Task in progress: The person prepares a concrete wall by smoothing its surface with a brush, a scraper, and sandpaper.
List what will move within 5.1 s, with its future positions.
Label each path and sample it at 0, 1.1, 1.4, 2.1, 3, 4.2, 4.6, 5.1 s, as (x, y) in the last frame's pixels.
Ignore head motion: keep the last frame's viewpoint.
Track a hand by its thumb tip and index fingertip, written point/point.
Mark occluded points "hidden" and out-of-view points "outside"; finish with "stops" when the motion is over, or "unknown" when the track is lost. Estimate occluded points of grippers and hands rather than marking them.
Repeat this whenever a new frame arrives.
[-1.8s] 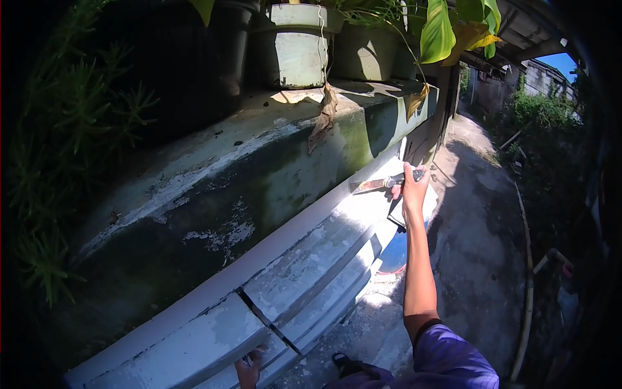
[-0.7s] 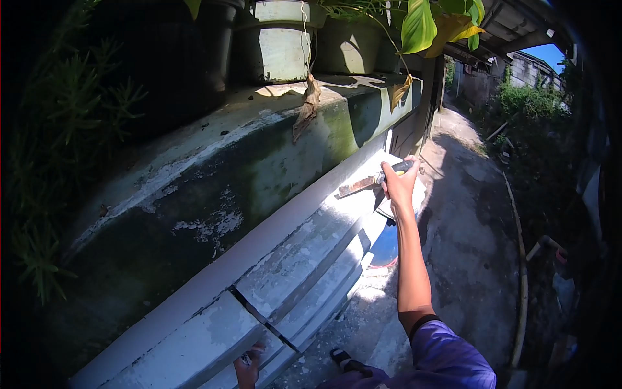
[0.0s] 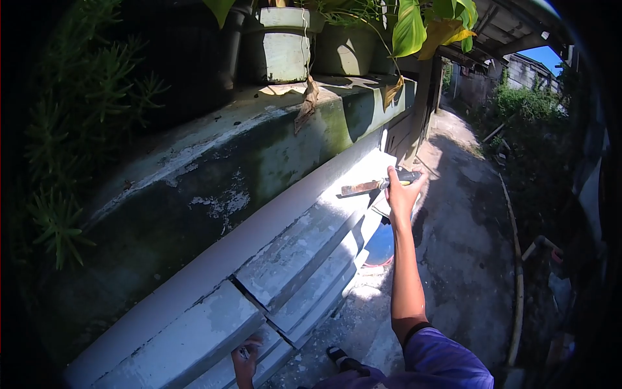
metal scraper with black handle: (383, 183) (354, 320) (350, 238) (332, 242) outside hidden hidden hidden
small folded piece of sandpaper: (244, 354) (249, 354) (249, 353) (251, 352) outside hidden hidden hidden
left hand: (256, 351)/(257, 345) (259, 352)/(263, 351) (259, 351)/(262, 349) (258, 352)/(263, 348) outside unknown
right hand: (391, 168)/(412, 168) (364, 337)/(360, 311) (349, 256)/(355, 230) (329, 260)/(339, 236) outside/(354, 387) unknown

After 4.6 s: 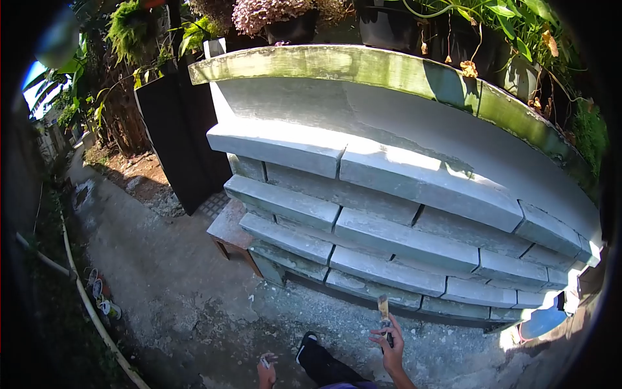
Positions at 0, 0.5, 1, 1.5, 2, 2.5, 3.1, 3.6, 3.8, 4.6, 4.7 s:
metal scraper with black handle: (386, 322) (326, 208) (316, 182) (278, 112) (312, 102) (306, 103) (301, 98) (288, 98) (283, 100) (281, 103) (298, 98)
small folded piece of sandpaper: (265, 363) (230, 296) (239, 213) (250, 203) stops
left hand: (270, 364)/(271, 354) (239, 295)/(242, 287) (245, 210)/(253, 198) (253, 205)/(263, 193) stops
right hand: (381, 336)/(380, 330) (316, 242)/(320, 222) (295, 185)/(306, 194) (241, 134)/(265, 122) (278, 114)/(301, 111) (270, 118)/(294, 110) (268, 112)/(290, 105) (263, 110)/(283, 103) (257, 113)/(277, 104) (243, 125)/(266, 112) (267, 110)/(291, 103)

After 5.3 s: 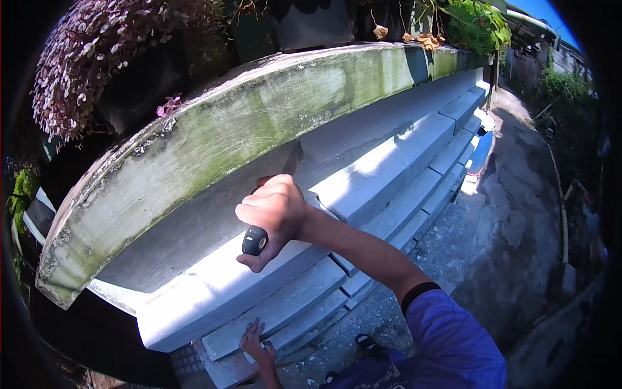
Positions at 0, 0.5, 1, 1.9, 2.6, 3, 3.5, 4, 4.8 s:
metal scraper with black handle: (275, 199) (282, 207) (286, 238) (297, 223) (288, 207) (280, 244) (287, 217) (287, 195) (279, 194)
right hand: (245, 263)/(266, 222) (258, 278)/(276, 234) (271, 314)/(281, 279) (277, 285)/(294, 258) (263, 272)/(282, 242) (272, 325)/(284, 287) (270, 298)/(283, 253) (263, 264)/(280, 222) (257, 274)/(272, 229)

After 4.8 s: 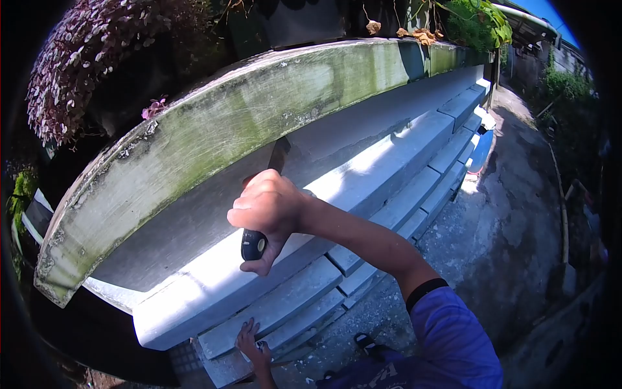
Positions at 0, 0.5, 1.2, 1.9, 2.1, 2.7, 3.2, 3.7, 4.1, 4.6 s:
metal scraper with black handle: (267, 194) (269, 201) (332, 248) hidden hidden hidden hidden (481, 313) (486, 228) (467, 131)
small folded piece of sandpaper: (259, 346) (260, 346) (260, 348) hidden hidden hidden hidden hidden (388, 367) (409, 233)
left hand: (265, 344)/(257, 327) (265, 344)/(258, 326) (262, 347)/(258, 327) (331, 368)/(332, 358) (325, 380)/(317, 377) outside outside outside (392, 356)/(385, 356) (406, 237)/(407, 214)
right hand: (245, 275)/(259, 229) (247, 284)/(262, 238) (295, 312)/(326, 269) (440, 388)/outside (441, 361)/(445, 361) (434, 330)/(434, 327) (476, 336)/(476, 338) (477, 315)/(477, 317) (489, 212)/(487, 215) (470, 156)/(462, 141)

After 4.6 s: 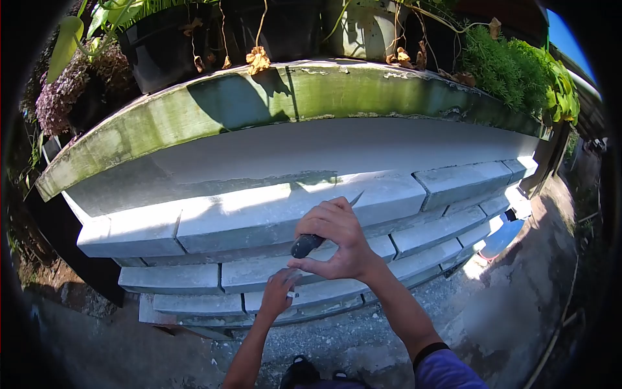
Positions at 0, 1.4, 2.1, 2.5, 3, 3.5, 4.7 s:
metal scraper with black handle: (328, 224) (307, 186) (304, 195) (294, 201) (291, 199) (288, 200) (300, 198)
small folded piece of sandpaper: (291, 294) (287, 282) stops
left hand: (288, 295)/(299, 275) (289, 281)/(300, 269) stops
right hand: (287, 261)/(301, 234) (269, 203)/(285, 204) (264, 228)/(281, 224) (253, 238)/(271, 231) (253, 228)/(271, 223) (250, 232)/(268, 227) (260, 237)/(278, 230)

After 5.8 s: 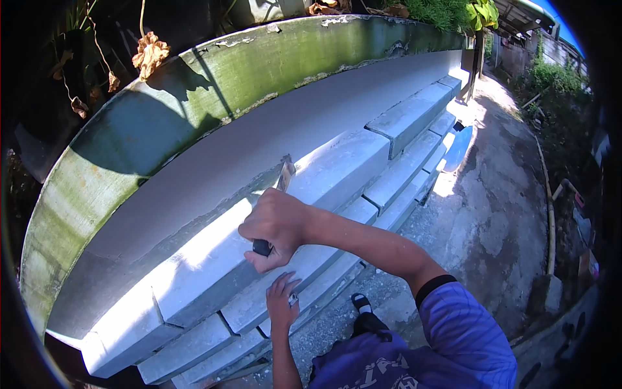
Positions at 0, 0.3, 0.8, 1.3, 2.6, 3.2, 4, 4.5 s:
metal scraper with black handle: (275, 199) (279, 199) (274, 218) (274, 217) (275, 204) (275, 210) (425, 300) (435, 332)
small folded piece of sandpaper: (293, 300) (293, 300) (292, 299) (293, 299) (293, 299) (292, 299) (311, 324) (351, 355)
left hand: (295, 295)/(299, 281) (295, 297)/(300, 283) (293, 296)/(296, 283) (296, 296)/(298, 282) (295, 295)/(299, 281) (296, 294)/(300, 281) (317, 318)/(323, 310) (361, 350)/(364, 345)
right hand: (256, 264)/(267, 245) (259, 256)/(270, 235) (259, 266)/(271, 246) (259, 283)/(270, 262) (258, 270)/(268, 246) (253, 275)/(268, 252) (413, 301)/(421, 304) (427, 331)/(431, 331)

